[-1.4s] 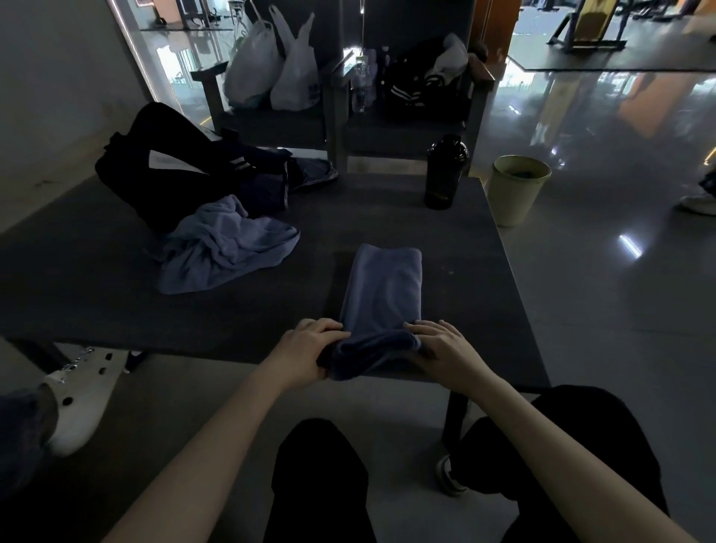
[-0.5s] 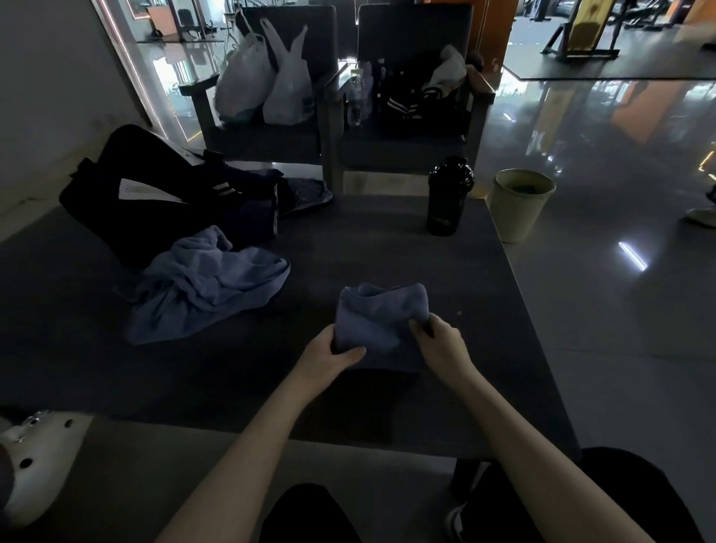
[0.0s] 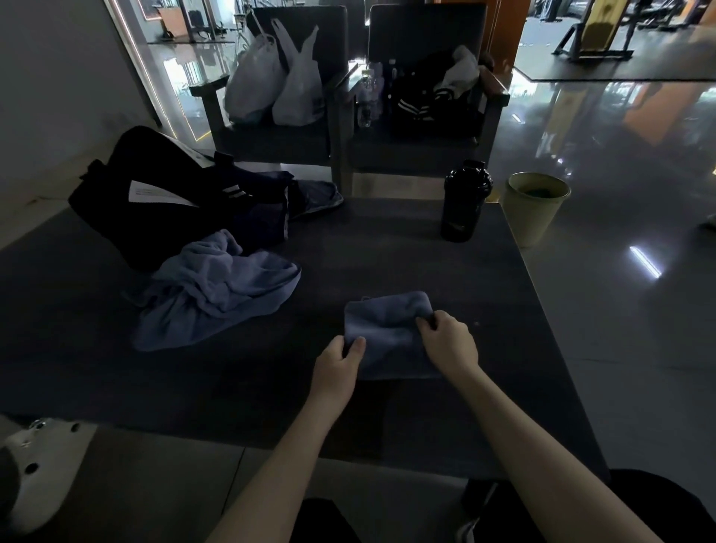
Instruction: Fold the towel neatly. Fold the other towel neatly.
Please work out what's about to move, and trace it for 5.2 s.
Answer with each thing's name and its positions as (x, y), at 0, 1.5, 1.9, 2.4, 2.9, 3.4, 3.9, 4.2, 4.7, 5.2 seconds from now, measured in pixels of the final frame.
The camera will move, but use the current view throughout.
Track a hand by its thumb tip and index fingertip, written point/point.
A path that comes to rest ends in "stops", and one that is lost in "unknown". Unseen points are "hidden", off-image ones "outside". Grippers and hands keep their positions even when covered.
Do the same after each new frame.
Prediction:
blue towel: (389, 334) (432, 280) (452, 264) stops
blue towel with lettering: (222, 287) (222, 287) (222, 287) (222, 287) (222, 287) (242, 267) (302, 254) (324, 279) (352, 370) (358, 376)
left hand: (362, 333)/(361, 352) (348, 349)/(336, 322) (348, 349)/(335, 319) (344, 345)/(335, 321) (232, 286)/(191, 268) (210, 217)/(206, 229) (298, 191)/(308, 201) (284, 193)/(299, 197) (312, 330)/(289, 319) (312, 302)/(297, 279)
right hand: (422, 316)/(428, 328) (422, 287)/(434, 272) (443, 276)/(449, 267) (374, 335)/(379, 311) (370, 337)/(378, 312) (369, 336)/(377, 311) (301, 299)/(339, 256) (340, 275)/(346, 286) (413, 346)/(422, 359) (403, 340)/(431, 357)

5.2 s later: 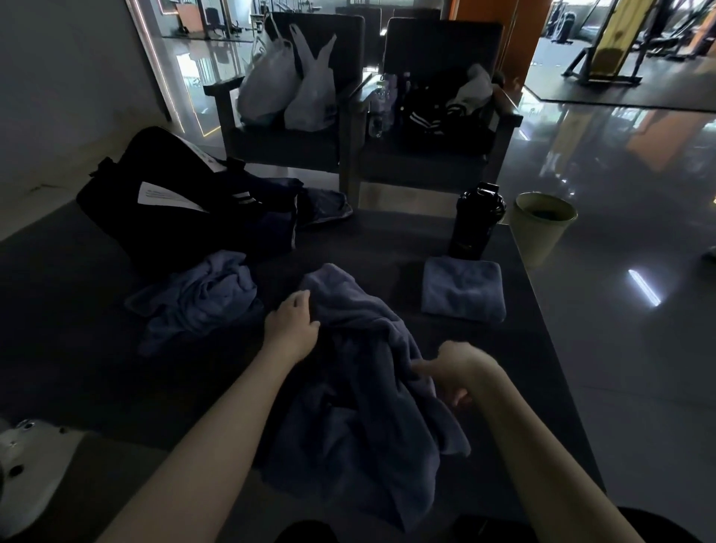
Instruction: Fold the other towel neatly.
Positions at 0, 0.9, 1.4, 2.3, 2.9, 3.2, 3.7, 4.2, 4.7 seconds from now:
blue towel with lettering: (360, 397) (358, 398) (354, 369) (352, 348) (352, 355) (345, 370) (364, 365) (359, 360) (369, 403)
left hand: (317, 317)/(303, 293) (332, 330)/(332, 305) (318, 303)/(323, 267) (327, 296)/(306, 288) (338, 367)/(320, 372) (362, 452)/(338, 445) (275, 330)/(273, 330) (312, 410)/(267, 393) (280, 424)/(267, 415)
right hand: (410, 364)/(437, 384) (355, 338)/(366, 328) (399, 277)/(398, 283) (411, 291)/(415, 277) (404, 385)/(426, 365) (408, 425)/(412, 410) (459, 354)/(455, 351) (415, 414)/(439, 379) (463, 418)/(460, 444)

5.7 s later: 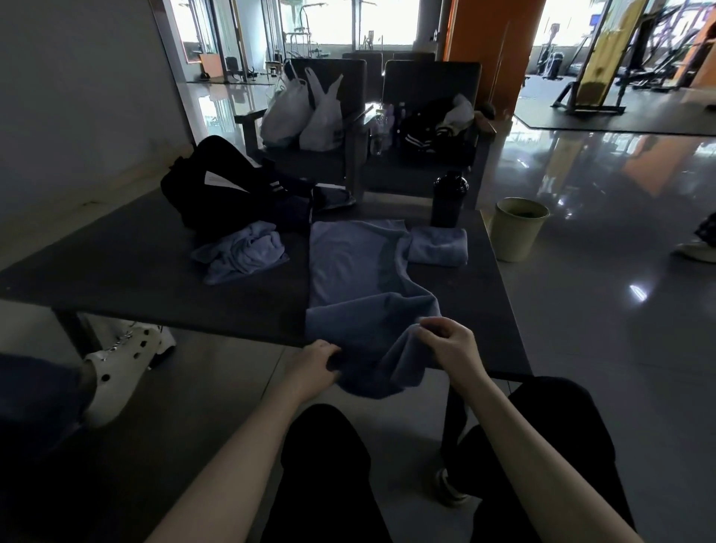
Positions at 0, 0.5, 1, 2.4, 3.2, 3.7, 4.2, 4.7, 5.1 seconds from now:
blue towel with lettering: (367, 305) (366, 297) (366, 283) stops
left hand: (344, 373)/(338, 357) (323, 328)/(321, 326) (337, 286)/(331, 281) (298, 290)/(302, 306) (293, 267)/(295, 267) (311, 314)/(297, 320) (318, 334)/(318, 330) (311, 322)/(311, 322) (288, 313)/(297, 309)
right hand: (416, 330)/(416, 325) (422, 325)/(418, 302) (413, 315)/(419, 290) (448, 314)/(452, 338) (431, 264)/(424, 280) (417, 314)/(423, 316) (425, 343)/(430, 347) (441, 332)/(444, 331) (440, 342)/(441, 348)

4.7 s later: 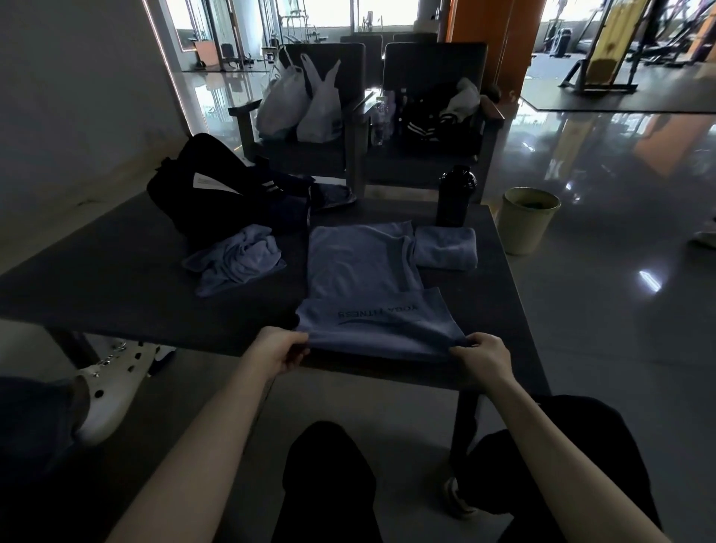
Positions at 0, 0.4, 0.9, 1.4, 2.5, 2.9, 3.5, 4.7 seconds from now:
blue towel with lettering: (367, 294) (367, 299) (365, 311) (366, 309) (364, 305) (363, 306) (367, 304) (364, 309)
left hand: (308, 340)/(308, 341) (283, 331)/(293, 326) (295, 356)/(288, 362) (309, 320)/(296, 312) (303, 298)/(292, 304) (308, 297)/(297, 304) (299, 293)/(298, 304) (318, 268)/(308, 265)
right hand: (450, 350)/(454, 349) (450, 360)/(450, 366) (456, 372)/(458, 379) (427, 318)/(438, 318) (421, 285)/(419, 299) (404, 301)/(403, 307) (431, 305)/(431, 302) (405, 262)/(409, 263)

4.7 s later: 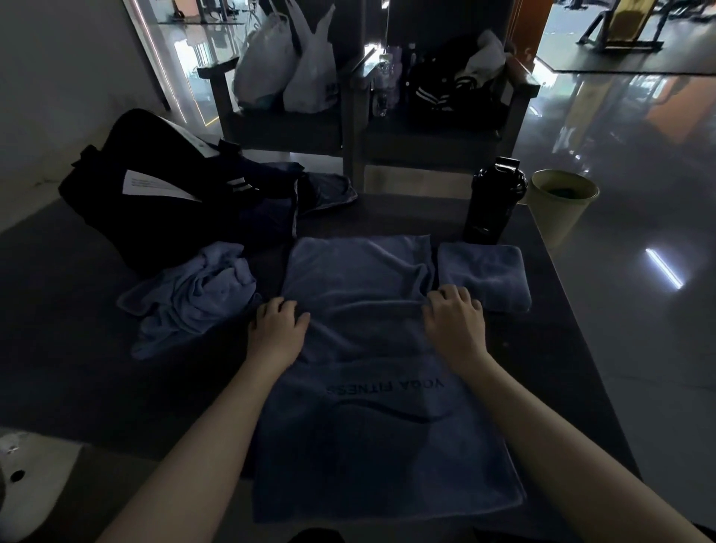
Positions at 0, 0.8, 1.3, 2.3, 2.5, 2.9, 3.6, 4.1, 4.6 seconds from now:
blue towel with lettering: (371, 369) (373, 359) (379, 389) (377, 372) (375, 358) (378, 404) (381, 423) (375, 427) (385, 413)
left hand: (306, 310)/(293, 301) (294, 263)/(288, 267) (279, 314)/(276, 305) (276, 274)/(268, 270) (257, 244)/(254, 247) (255, 328)/(265, 325) (249, 443)/(263, 446) (257, 447)/(256, 478) (299, 433)/(290, 396)
right hand: (429, 302)/(432, 301) (427, 264)/(426, 256) (457, 309)/(447, 294) (433, 276)/(439, 278) (432, 261)/(439, 257) (461, 348)/(466, 347) (515, 443)/(493, 427) (479, 492)/(485, 441) (488, 511)/(483, 462)

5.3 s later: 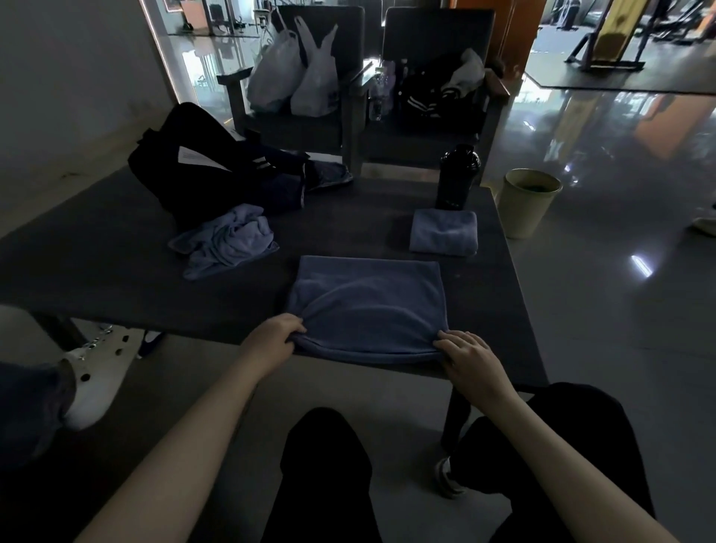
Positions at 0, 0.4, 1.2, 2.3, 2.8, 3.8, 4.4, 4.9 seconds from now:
blue towel with lettering: (368, 310) (369, 313) (374, 309) (380, 303) (379, 301) (381, 308) (394, 301) (394, 275)
left hand: (287, 340)/(302, 327) (282, 348)/(294, 330) (310, 296)/(306, 299) (360, 295)/(357, 279) (357, 300)/(353, 281) (331, 322)/(343, 314) (368, 323)/(371, 317) (374, 269)/(373, 282)
right hand: (442, 363)/(436, 353) (448, 353)/(448, 346) (446, 305)/(447, 307) (404, 304)/(416, 285) (405, 324)/(412, 307) (377, 380)/(367, 345) (409, 300)/(409, 312) (414, 276)/(415, 266)

